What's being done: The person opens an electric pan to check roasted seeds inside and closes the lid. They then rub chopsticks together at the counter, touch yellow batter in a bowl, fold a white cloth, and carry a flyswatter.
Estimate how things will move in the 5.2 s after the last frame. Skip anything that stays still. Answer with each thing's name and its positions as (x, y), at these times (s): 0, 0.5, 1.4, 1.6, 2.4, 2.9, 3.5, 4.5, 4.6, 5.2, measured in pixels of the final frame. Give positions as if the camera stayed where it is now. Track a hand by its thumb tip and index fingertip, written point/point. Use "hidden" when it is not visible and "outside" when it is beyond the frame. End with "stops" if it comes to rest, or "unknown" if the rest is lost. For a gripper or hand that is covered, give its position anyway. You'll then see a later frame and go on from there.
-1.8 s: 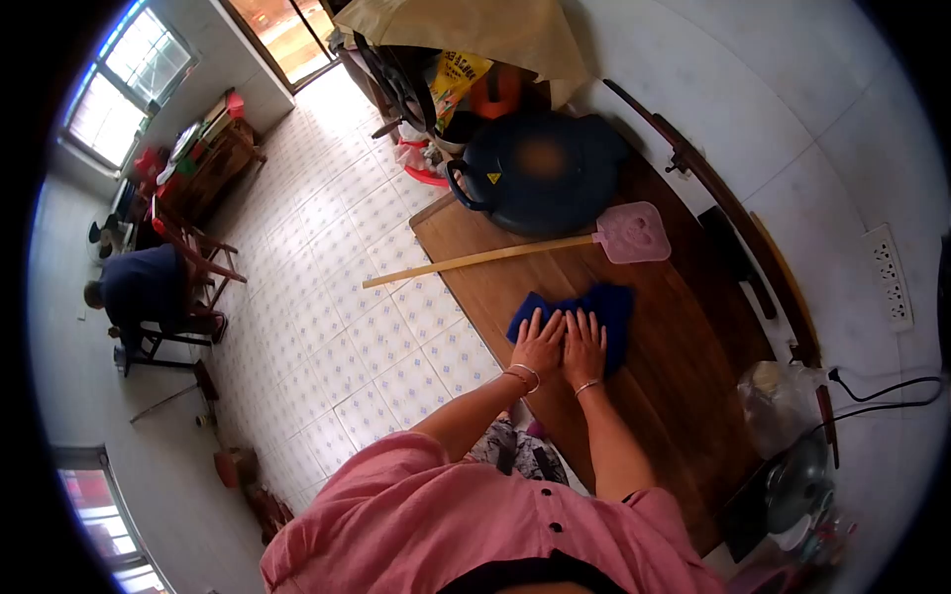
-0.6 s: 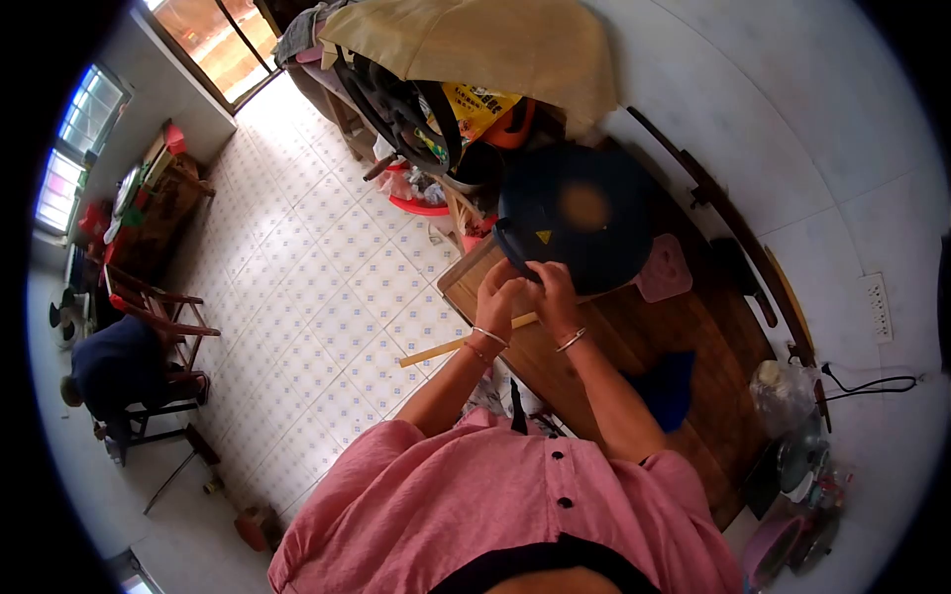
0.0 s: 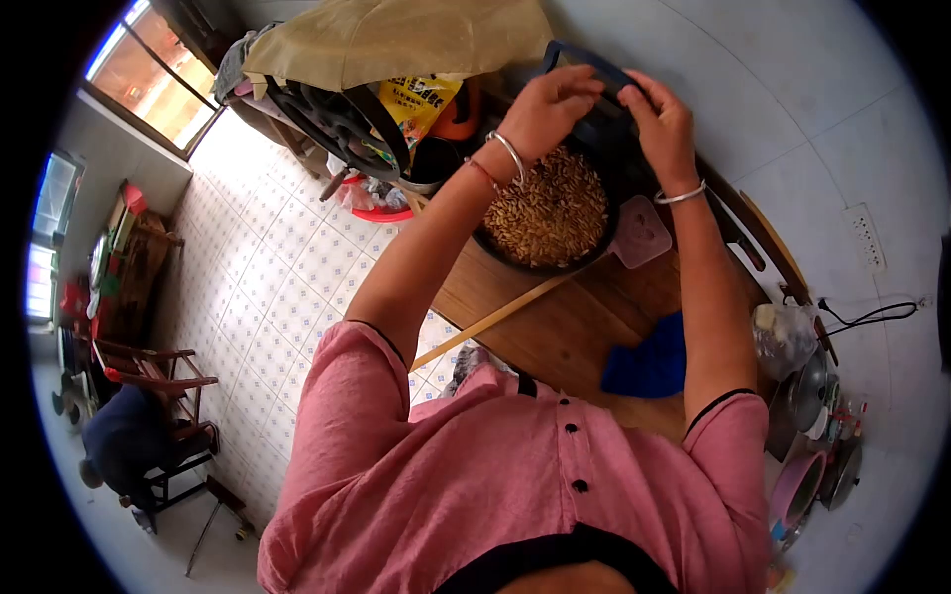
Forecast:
dark electric pan lid: (602, 111) (616, 107) (643, 81) (643, 83) (642, 74) stops
left hand: (585, 100)/(590, 73) (596, 98)/(604, 79) (670, 49)/(699, 40) (672, 48)/(699, 38) (534, 197)/(541, 189) (546, 173)/(541, 172) (549, 174)/(548, 171) (548, 172)/(549, 170) (547, 176)/(550, 175) (579, 132)/(579, 129)
right hand: (626, 89)/(623, 78) (646, 84)/(646, 72) (711, 33)/(715, 28) (712, 38)/(715, 30) (565, 209)/(562, 200) (577, 181)/(576, 187) (624, 139)/(621, 140) (789, 167)/(778, 159) (745, 137)/(738, 125) (715, 31)/(722, 32)

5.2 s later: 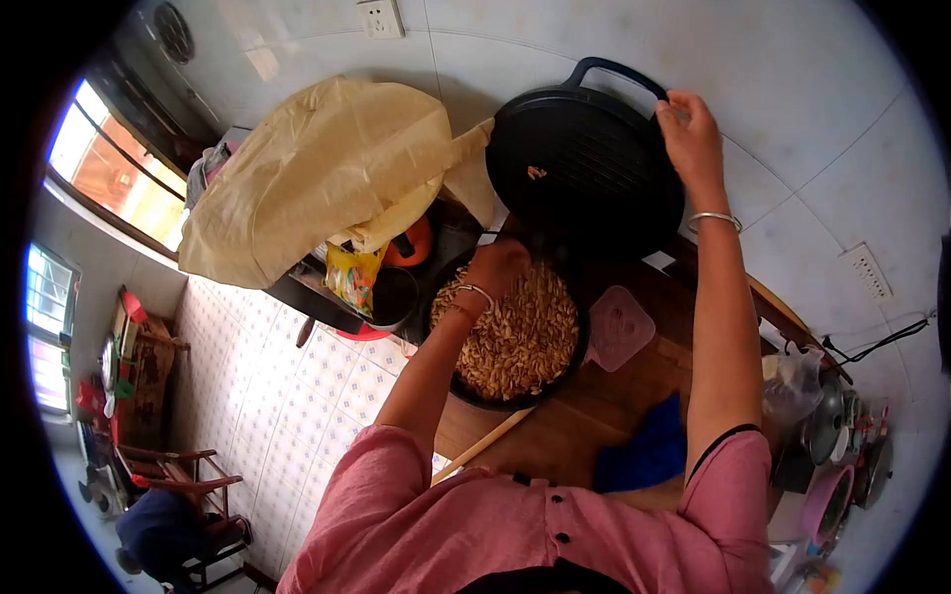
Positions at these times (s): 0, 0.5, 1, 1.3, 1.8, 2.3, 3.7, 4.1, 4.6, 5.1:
dark electric pan lid: (585, 171) (562, 195) (504, 314) (505, 323) (503, 325) (520, 310) stops
left hand: (524, 261)/(525, 255) (490, 227)/(489, 215) (403, 295)/(411, 287) (440, 335)/(434, 313) (406, 320)/(415, 310) (372, 364)/(379, 362) (376, 542)/(379, 535) (332, 513)/(337, 506) (330, 457)/(334, 452) (359, 438)/(362, 435)
right hand: (663, 100)/(673, 93) (633, 143)/(639, 123) (476, 399)/(462, 380) (470, 420)/(450, 408) (473, 423)/(449, 411) (472, 426)/(452, 414) (398, 568)/(384, 567) (348, 512)/(344, 508) (362, 437)/(360, 434) (409, 394)/(411, 389)

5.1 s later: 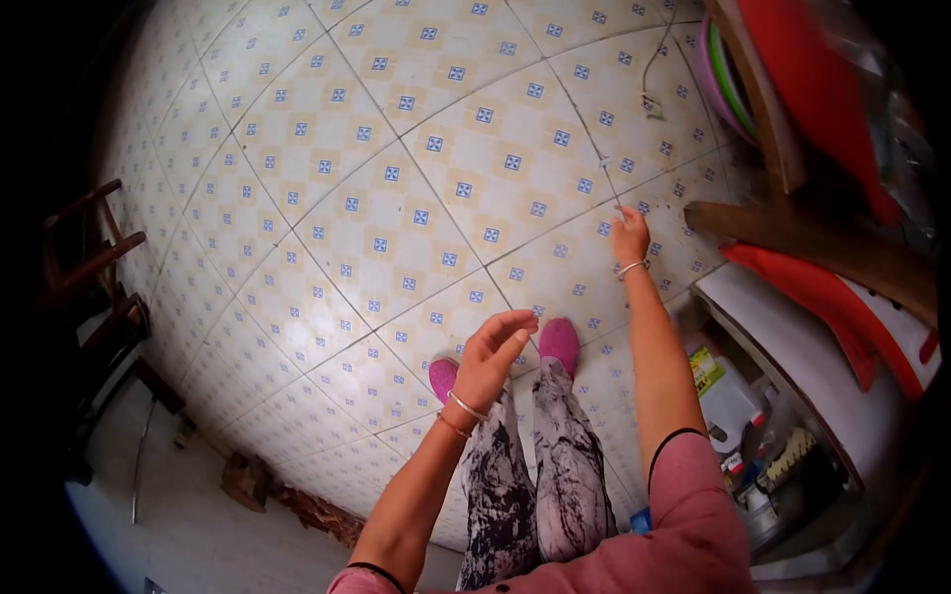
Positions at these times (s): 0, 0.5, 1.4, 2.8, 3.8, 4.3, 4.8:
left hand: (523, 332)/(528, 315) (503, 322)/(507, 308) unknown
right hand: (613, 218)/(620, 208) (608, 206)/(610, 206) outside outside outside outside outside

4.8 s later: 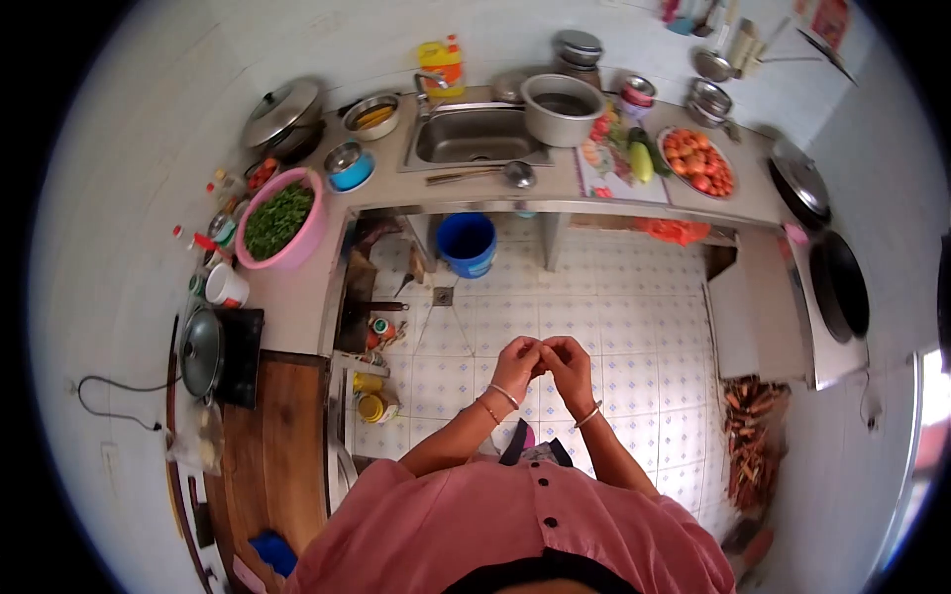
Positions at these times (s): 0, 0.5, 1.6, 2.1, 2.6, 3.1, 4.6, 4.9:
pink flyswatter with wooden handle: outside outside outside outside outside (278, 588) (693, 556) (571, 291)
left hand: (540, 344)/(541, 346) (496, 259)/(498, 263) (328, 586)/(332, 582) outside outside outside (605, 480)/(604, 473) (538, 328)/(530, 329)
right hand: (542, 351)/(543, 347) (499, 260)/(498, 259) outside/(321, 593) outside outside outside (646, 517)/(635, 500) (560, 306)/(547, 310)

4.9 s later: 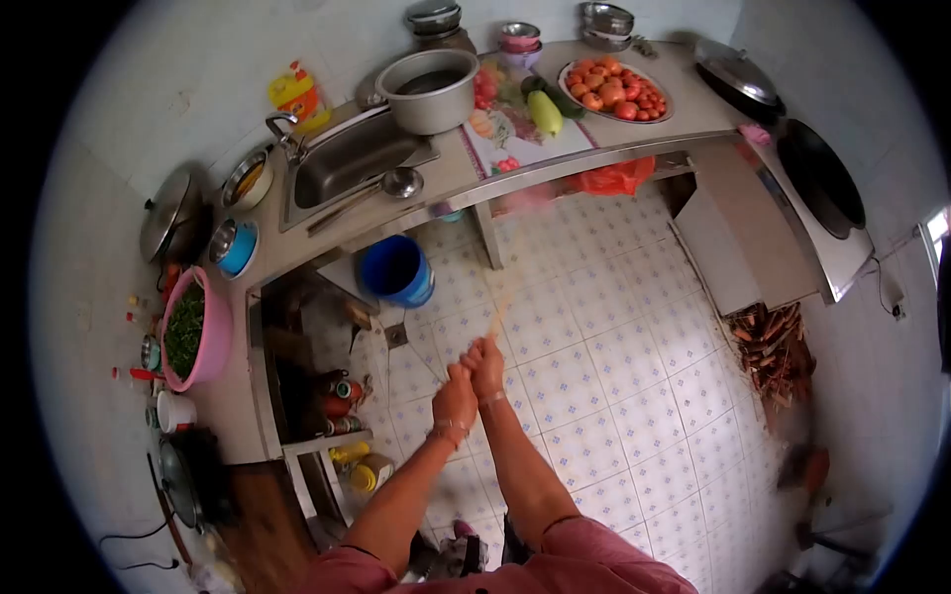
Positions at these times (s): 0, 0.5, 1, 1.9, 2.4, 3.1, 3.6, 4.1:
pink flyswatter with wooden handle: (501, 304) (621, 326) (666, 352) (729, 283) (729, 156) (704, 98) (694, 83) (694, 83)
left hand: (470, 370)/(461, 373) (515, 425)/(506, 424) (502, 464)/(498, 459) (680, 366)/(673, 372) (717, 176)/(716, 181) (704, 102)/(704, 108) (650, 103)/(650, 108) (590, 101)/(588, 102)
right hand: (492, 329)/(477, 340) (565, 394)/(543, 403) (568, 438)/(537, 443) (718, 344)/(698, 357) (737, 187)/(726, 199) (716, 114)/(711, 123) (698, 98)/(702, 88) (661, 78)/(657, 83)

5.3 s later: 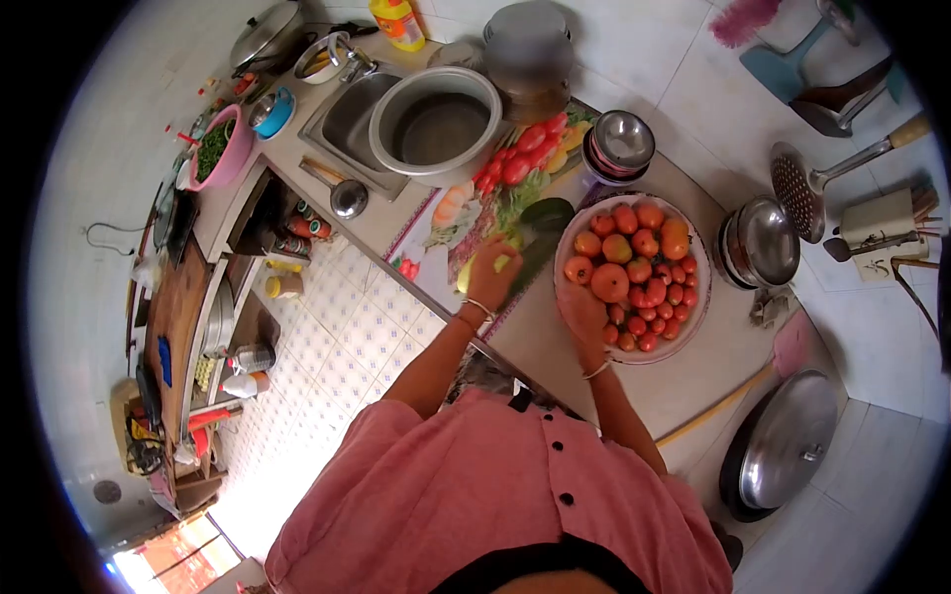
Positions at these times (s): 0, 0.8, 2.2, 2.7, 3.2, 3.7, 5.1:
pale green gourd: (484, 263) (483, 231) (480, 198) (483, 200) stops
long dark green cucumber: (529, 261) (513, 241) (523, 192) (522, 200) stops
left hand: (515, 258)/(509, 255) (474, 231)/(472, 231) (374, 191)/(381, 194) (358, 219)/(362, 222) (341, 294)/(344, 295) (227, 334)/(239, 340) (314, 180)/(320, 163)
right hand: (570, 300)/(566, 287) (493, 247)/(516, 232) (482, 212)/(490, 195) (471, 232)/(475, 225) (469, 276)/(471, 268) (424, 278)/(426, 272) (317, 182)/(321, 167)

